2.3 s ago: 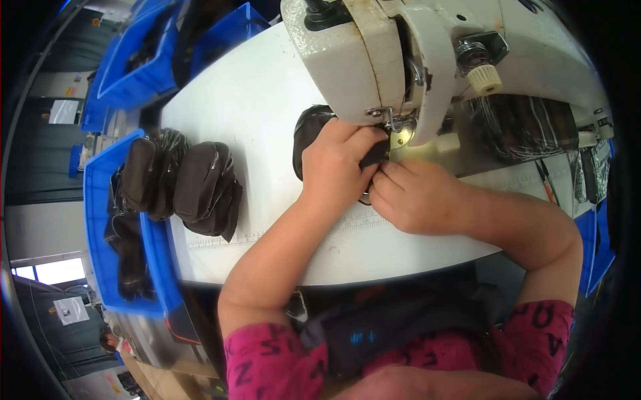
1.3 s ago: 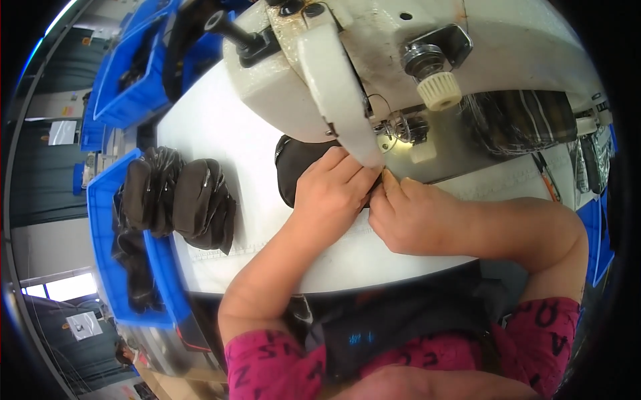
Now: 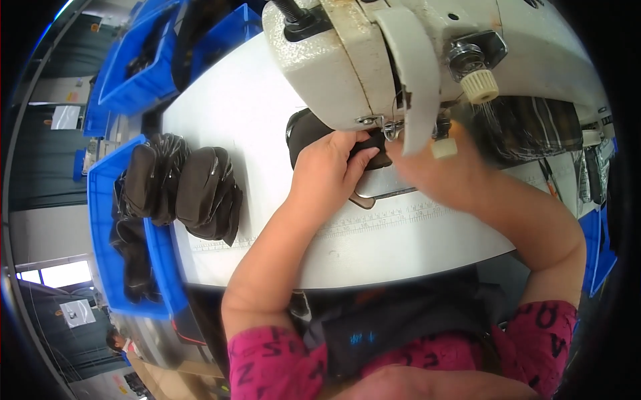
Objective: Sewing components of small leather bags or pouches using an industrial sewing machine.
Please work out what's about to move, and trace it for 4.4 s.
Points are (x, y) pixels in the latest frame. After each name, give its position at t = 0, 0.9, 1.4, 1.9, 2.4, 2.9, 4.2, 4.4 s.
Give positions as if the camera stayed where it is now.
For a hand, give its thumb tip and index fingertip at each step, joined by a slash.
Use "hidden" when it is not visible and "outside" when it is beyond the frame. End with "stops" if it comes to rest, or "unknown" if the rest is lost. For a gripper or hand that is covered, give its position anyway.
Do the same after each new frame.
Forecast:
left hand: (371, 154)/(361, 138) (369, 156)/(371, 132) (367, 152)/(367, 130) (371, 148)/(372, 131) (369, 154)/(375, 143) (368, 155)/(374, 144) (364, 147)/(371, 138) (364, 146)/(371, 137)
right hand: (407, 159)/(406, 153) (398, 143)/(392, 136) (394, 147)/(390, 140) (400, 142)/(380, 129) (414, 186)/(410, 175) (414, 189)/(413, 180) (406, 181)/(384, 155) (406, 182)/(385, 154)

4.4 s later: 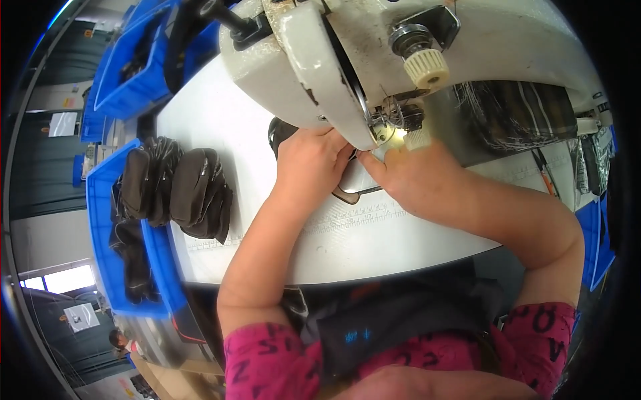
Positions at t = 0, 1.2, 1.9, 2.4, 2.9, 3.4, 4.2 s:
dark brown zippered leather pouch: (311, 143) (316, 157) (317, 162) (320, 165) (320, 160) (317, 151) (314, 153)
left hand: (349, 141)/(356, 132) (363, 180)/(351, 145) (348, 188)/(357, 150) (337, 170)/(347, 146) (351, 178)/(363, 150) (341, 168)/(350, 153) (348, 160)/(351, 148)
right hand: (393, 176)/(370, 149) (393, 172)/(372, 151) (396, 176)/(382, 158) (379, 190)/(365, 171) (380, 206)/(370, 182) (401, 175)/(388, 157) (394, 183)/(376, 158)

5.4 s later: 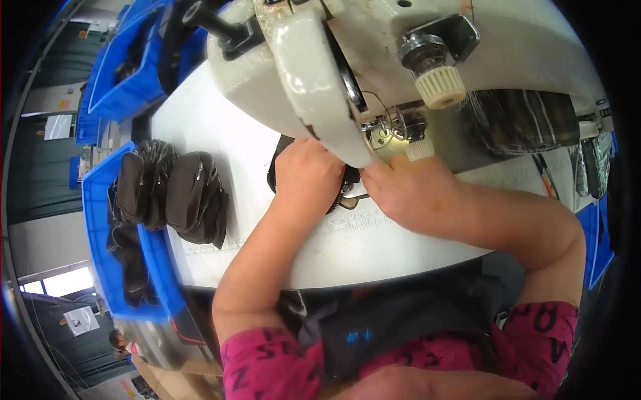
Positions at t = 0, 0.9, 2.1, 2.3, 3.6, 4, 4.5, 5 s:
dark brown zippered leather pouch: (312, 170) (318, 172) (329, 180) (329, 178) (338, 181) (339, 166) (327, 171) (335, 176)
left hand: (332, 153)/(355, 136) (340, 152)/(358, 132) (352, 177)/(358, 161) (344, 184)/(353, 168) (357, 152)/(359, 137) (375, 192)/(361, 140) (348, 170)/(351, 146) (353, 202)/(364, 175)
right hand: (389, 193)/(384, 178) (396, 182)/(383, 167) (392, 210)/(384, 193) (390, 200)/(381, 178) (405, 194)/(397, 181) (399, 188)/(397, 180) (382, 205)/(380, 196) (396, 222)/(394, 206)

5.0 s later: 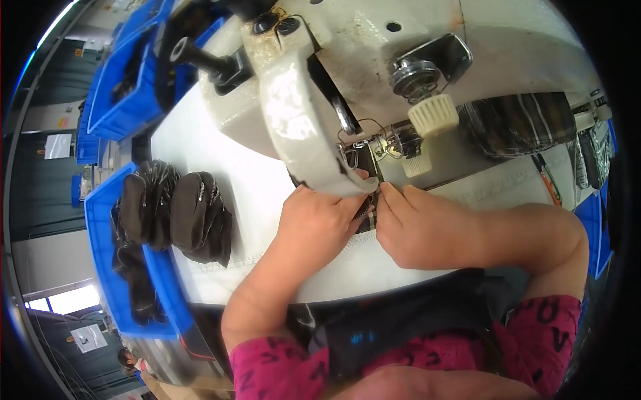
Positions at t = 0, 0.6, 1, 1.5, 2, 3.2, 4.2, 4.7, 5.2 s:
dark brown zippered leather pouch: (335, 190) (332, 187) (329, 181) (324, 169) (331, 177) (329, 173) (321, 173) (319, 172) (313, 169)
left hand: (354, 215)/(364, 187) (362, 209)/(368, 187) (367, 203)/(371, 180) (356, 174)/(355, 152) (343, 211)/(349, 201) (359, 197)/(368, 177) (348, 185)/(356, 168) (348, 179)/(357, 164) (353, 167)/(356, 147)
right hand: (398, 232)/(395, 215) (405, 235)/(393, 205) (406, 230)/(392, 204) (402, 212)/(389, 190) (403, 212)/(397, 198) (398, 221)/(394, 206) (389, 209)/(377, 192) (388, 208)/(379, 192) (389, 199)/(381, 188)

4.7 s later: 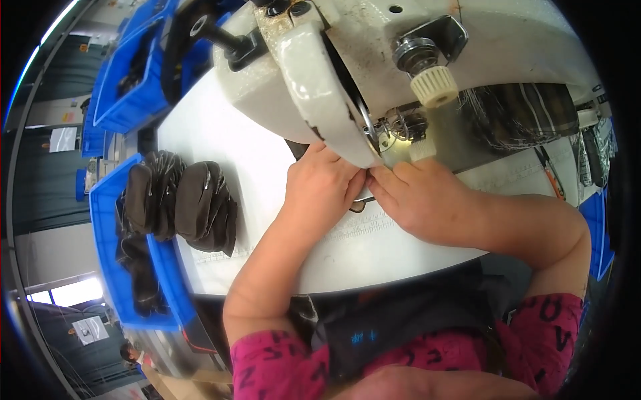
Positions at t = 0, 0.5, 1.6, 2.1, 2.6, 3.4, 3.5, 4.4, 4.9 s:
dark brown zippered leather pouch: (324, 163) (319, 161) (326, 170) (327, 163) (324, 165) (324, 163) (324, 163) (321, 157) (319, 150)
left hand: (354, 171)/(362, 156) (358, 159)/(362, 139) (369, 204)/(358, 163) (336, 165)/(362, 142) (347, 168)/(349, 152) (356, 156)/(359, 139) (357, 155)/(359, 137) (359, 151)/(358, 132) (372, 146)/(356, 140)
right hand: (393, 200)/(384, 184) (394, 192)/(386, 181) (398, 201)/(385, 187) (386, 200)/(371, 175) (390, 197)/(374, 179) (372, 221)/(358, 180) (373, 221)/(358, 179) (370, 223)/(351, 188) (375, 223)/(355, 190)

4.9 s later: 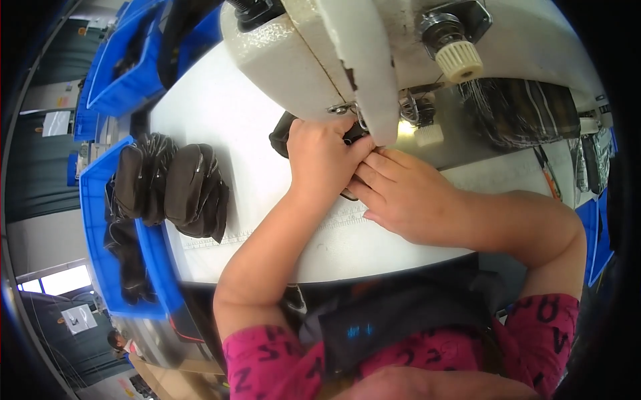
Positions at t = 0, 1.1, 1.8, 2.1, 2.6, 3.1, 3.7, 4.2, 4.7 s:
left hand: (371, 134)/(354, 127) (362, 135)/(350, 120) (360, 137)/(360, 126) (351, 145)/(364, 128) (350, 150)/(363, 133) (361, 144)/(366, 127) (354, 138)/(359, 124) (349, 147)/(361, 133) (358, 145)/(366, 127)
right hand: (370, 212)/(351, 177) (398, 155)/(400, 153) (403, 155)/(408, 157) (402, 154)/(404, 155) (405, 162)/(384, 139) (406, 157)/(405, 158) (400, 163)/(375, 143) (397, 164)/(379, 147) (398, 157)/(378, 137)

